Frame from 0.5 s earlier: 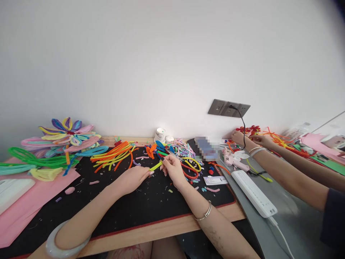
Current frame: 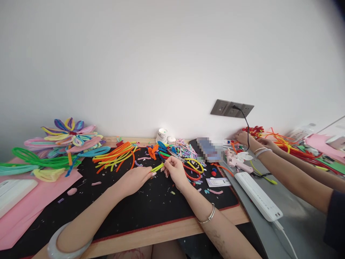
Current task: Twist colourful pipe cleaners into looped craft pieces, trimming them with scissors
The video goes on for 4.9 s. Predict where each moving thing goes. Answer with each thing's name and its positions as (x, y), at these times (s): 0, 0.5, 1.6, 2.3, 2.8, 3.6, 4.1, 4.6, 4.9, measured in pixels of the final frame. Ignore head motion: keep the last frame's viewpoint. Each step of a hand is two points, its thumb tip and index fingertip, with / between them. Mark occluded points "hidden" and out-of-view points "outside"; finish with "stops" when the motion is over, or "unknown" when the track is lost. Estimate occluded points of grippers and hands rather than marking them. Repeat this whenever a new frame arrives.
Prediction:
left hand: (153, 173)/(148, 179) (152, 173)/(148, 180) (152, 168)/(147, 176) (154, 168)/(149, 176) (151, 164)/(148, 169) (152, 167)/(149, 174) (153, 167)/(152, 172) (153, 168)/(150, 175) (153, 168)/(154, 171)

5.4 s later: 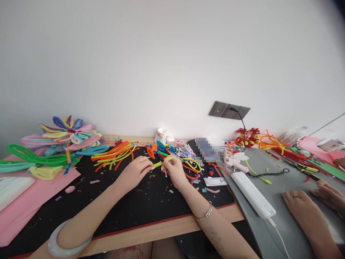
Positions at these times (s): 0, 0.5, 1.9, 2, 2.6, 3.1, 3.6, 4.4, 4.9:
yellow and orange pipe cleaner piece: (156, 165) (154, 166) (156, 166) (155, 166) (153, 167) (155, 174) (158, 168) (154, 172) (153, 169)
left hand: (152, 166)/(153, 170) (154, 166)/(153, 170) (156, 170)/(155, 170) (156, 169)/(155, 169) (156, 168)/(154, 171) (156, 174)/(154, 177) (153, 171)/(154, 175) (154, 175)/(151, 180) (154, 169)/(155, 170)
right hand: (163, 159)/(165, 164) (163, 159)/(164, 165) (157, 164)/(161, 167) (157, 164)/(161, 167) (159, 164)/(160, 164) (157, 169)/(160, 168) unknown

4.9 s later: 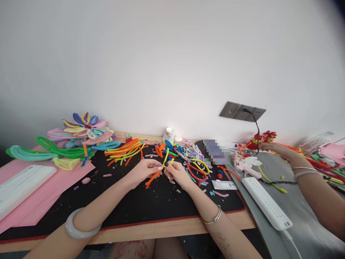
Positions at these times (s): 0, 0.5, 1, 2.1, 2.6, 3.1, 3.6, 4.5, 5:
left hand: (163, 168)/(163, 169) (163, 166)/(163, 165) (160, 162)/(159, 161) (165, 165)/(162, 167) (161, 159)/(158, 164) (158, 156)/(158, 161) (163, 165)/(159, 169) (165, 172)/(162, 177) (166, 173)/(159, 177)
right hand: (165, 164)/(166, 172) (161, 175)/(161, 173) (163, 170)/(163, 170) (166, 165)/(170, 169) (167, 162)/(172, 166) (170, 161)/(171, 163) (168, 168)/(169, 172) (170, 163)/(170, 163) (172, 162)/(178, 167)

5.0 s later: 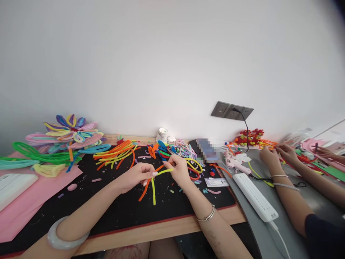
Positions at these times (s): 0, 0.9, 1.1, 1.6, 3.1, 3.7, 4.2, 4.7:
yellow and orange pipe cleaner piece: (154, 176) (149, 159) (149, 160) (149, 160) (142, 153) (156, 163) stops
left hand: (158, 174)/(152, 178) (150, 158)/(150, 160) (151, 158)/(150, 161) (151, 158)/(149, 160) (145, 153)/(139, 162) (157, 165)/(152, 172) (158, 168)/(154, 175) (157, 170)/(154, 179)
right hand: (164, 162)/(171, 168) (155, 173)/(157, 172) (158, 170)/(160, 175) (158, 167)/(159, 169) (170, 157)/(168, 165) (160, 163)/(162, 177) (159, 164)/(162, 173) (158, 165)/(158, 168)

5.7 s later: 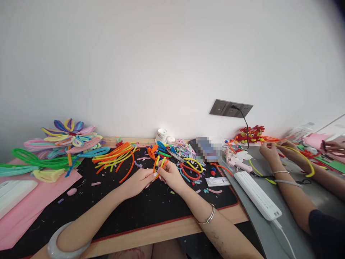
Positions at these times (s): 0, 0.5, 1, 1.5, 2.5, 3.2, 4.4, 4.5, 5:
left hand: (158, 173)/(151, 184) (158, 175)/(152, 185) (159, 179)/(154, 189) (159, 183)/(155, 192) (154, 169)/(152, 173) (154, 171)/(154, 165) (153, 169)/(155, 166) (153, 169)/(155, 166) (154, 171)/(156, 175)
right hand: (156, 168)/(158, 168) (156, 170)/(155, 168) (156, 169)/(157, 170) (154, 173)/(154, 173) (160, 164)/(162, 163) (161, 164)/(163, 163) (161, 164)/(163, 163) (161, 164)/(163, 163) (158, 166)/(159, 166)

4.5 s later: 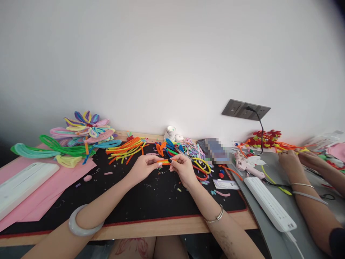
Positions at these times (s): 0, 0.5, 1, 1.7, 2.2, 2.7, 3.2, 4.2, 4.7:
yellow and orange pipe cleaner piece: (164, 163) (165, 165) (164, 167) (164, 165) (164, 168) (160, 174) (164, 169) (161, 173) (166, 169)
left hand: (163, 164)/(164, 162) (163, 167)/(165, 171) (162, 168)/(163, 172) (162, 166)/(163, 167) (163, 168)/(162, 172) (166, 168)/(163, 178) (163, 167)/(162, 171) (165, 168)/(163, 177) (163, 168)/(162, 171)
right hand: (170, 160)/(172, 160) (168, 162)/(168, 163) (165, 167)/(165, 166) (168, 159)/(168, 172) (168, 164)/(172, 172) (168, 165)/(171, 174) (167, 163)/(169, 171) stops

